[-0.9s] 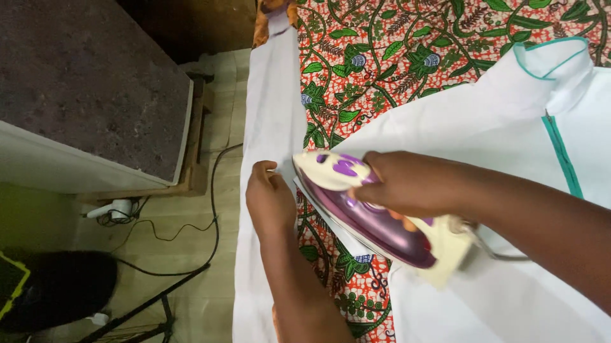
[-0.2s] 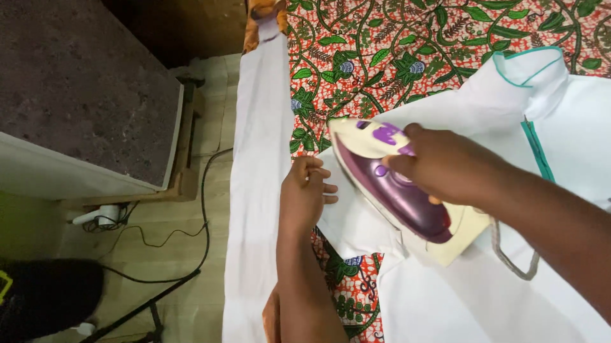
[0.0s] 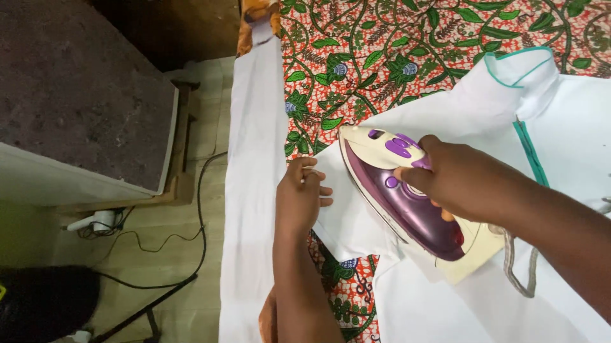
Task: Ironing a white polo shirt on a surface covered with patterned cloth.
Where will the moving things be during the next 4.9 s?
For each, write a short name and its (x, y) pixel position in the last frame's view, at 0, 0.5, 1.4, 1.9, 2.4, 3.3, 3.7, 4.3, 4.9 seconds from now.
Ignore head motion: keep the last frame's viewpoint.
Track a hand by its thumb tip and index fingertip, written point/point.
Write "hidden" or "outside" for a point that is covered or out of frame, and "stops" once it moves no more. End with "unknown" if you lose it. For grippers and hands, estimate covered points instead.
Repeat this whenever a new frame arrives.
purple and cream steam iron: (416, 197) (452, 200) (452, 158) (424, 147) (429, 172) (469, 264) (487, 317) outside outside
left hand: (312, 175)/(315, 163) (313, 170)/(313, 160) (294, 163)/(286, 170) (289, 166)/(282, 171) (291, 165)/(284, 169) (288, 154)/(282, 159) (294, 165)/(267, 157) (417, 323)/(411, 301) (487, 310)/(440, 271)
right hand: (398, 175)/(418, 170) (436, 174)/(461, 175) (456, 114)/(449, 124) (420, 107)/(416, 115) (427, 138)/(419, 134) (467, 240)/(454, 216) (479, 296)/(457, 269) outside/(509, 309) outside

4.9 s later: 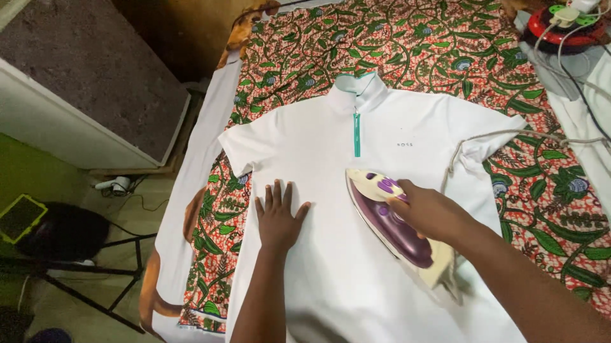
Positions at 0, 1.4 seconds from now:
purple and cream steam iron: (399, 224) (348, 233)
left hand: (308, 205)/(288, 183) (293, 255)/(276, 219)
right hand: (390, 202)/(398, 191) (338, 215)/(346, 195)

